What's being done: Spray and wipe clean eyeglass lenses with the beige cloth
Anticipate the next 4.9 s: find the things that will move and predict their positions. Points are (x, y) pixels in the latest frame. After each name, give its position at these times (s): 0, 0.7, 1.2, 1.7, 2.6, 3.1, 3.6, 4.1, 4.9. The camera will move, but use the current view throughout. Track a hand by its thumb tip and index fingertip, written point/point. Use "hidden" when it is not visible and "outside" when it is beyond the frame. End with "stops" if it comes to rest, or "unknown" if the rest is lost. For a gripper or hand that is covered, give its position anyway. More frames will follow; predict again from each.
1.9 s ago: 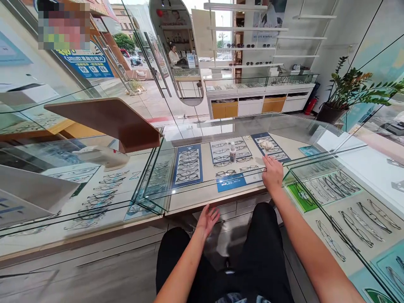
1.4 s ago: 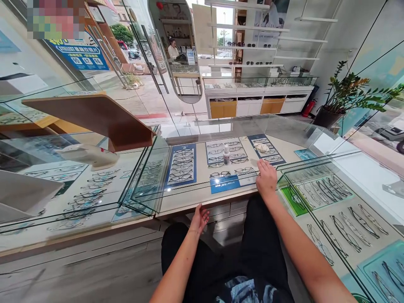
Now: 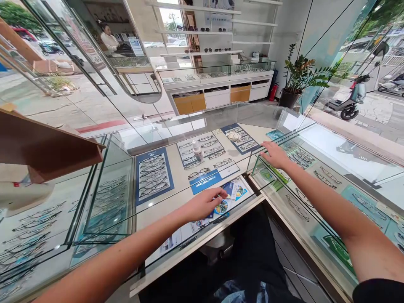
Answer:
beige cloth: (234, 136) (234, 136) (234, 136) (234, 136) (234, 136) (234, 136) (233, 136) (266, 126) (266, 126)
bunch of thin-framed eyeglasses: (244, 143) (244, 143) (244, 143) (245, 142) (236, 147) (220, 193) (229, 162) (224, 139) (222, 138)
left hand: (221, 196)/(223, 196) (244, 149)/(242, 145) (244, 146)/(243, 143) (247, 145)/(245, 143) (238, 149)/(237, 151) (218, 194)/(215, 199) (230, 168)/(228, 174) (227, 140)/(225, 144) (224, 142)/(223, 143)

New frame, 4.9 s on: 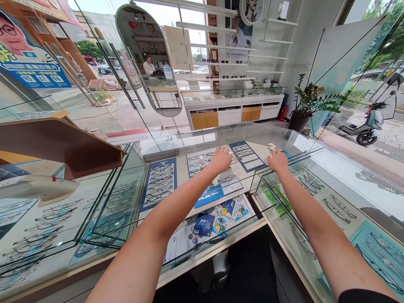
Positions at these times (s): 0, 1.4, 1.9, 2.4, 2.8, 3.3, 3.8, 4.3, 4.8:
bunch of thin-framed eyeglasses: (229, 156) (224, 164) stops

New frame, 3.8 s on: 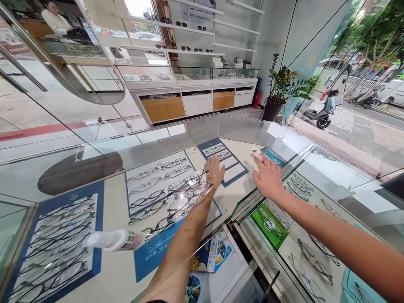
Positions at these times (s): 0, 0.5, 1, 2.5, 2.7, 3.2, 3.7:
dark thin-framed eyeglasses: (216, 151) (216, 151) (220, 153) (221, 223) (220, 254) (217, 203) hidden
left hand: (223, 165)/(221, 160) (223, 158)/(218, 152) (219, 156)/(218, 155) (222, 234)/(221, 234) (214, 270)/(212, 272) (200, 240)/(193, 235) unknown

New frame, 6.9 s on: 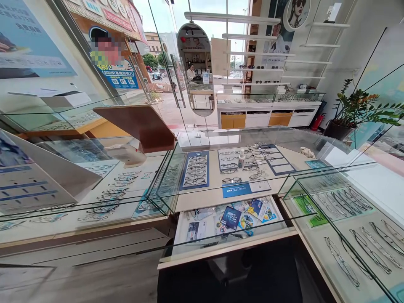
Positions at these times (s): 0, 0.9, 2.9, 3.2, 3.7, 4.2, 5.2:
small white spray bottle: (241, 160) (241, 160) (181, 154) stops
black-rimmed eyeglasses: (257, 176) (257, 176) (250, 170) (248, 170) (239, 195) (230, 156) (229, 154)

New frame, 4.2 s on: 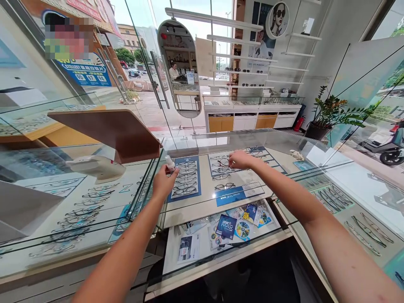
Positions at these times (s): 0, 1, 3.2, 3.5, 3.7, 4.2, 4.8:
small white spray bottle: (170, 163) (169, 165) (163, 170) (161, 172) (161, 174) (157, 186) (154, 187)
thin metal-rimmed eyeglasses: hidden hidden hidden (238, 173) (237, 192) (228, 223) (220, 150)
left hand: (178, 169)/(173, 169) (178, 169)/(173, 169) (179, 170)/(171, 179) (177, 171)/(171, 178) (178, 175)/(172, 182) (174, 186)/(169, 193) (167, 183)/(158, 197)

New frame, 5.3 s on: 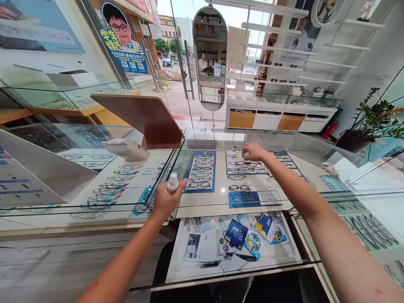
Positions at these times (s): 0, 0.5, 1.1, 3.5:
right hand: (245, 158)/(244, 156) (245, 150)/(243, 147) (249, 152)/(243, 150) (241, 185)/(239, 179)

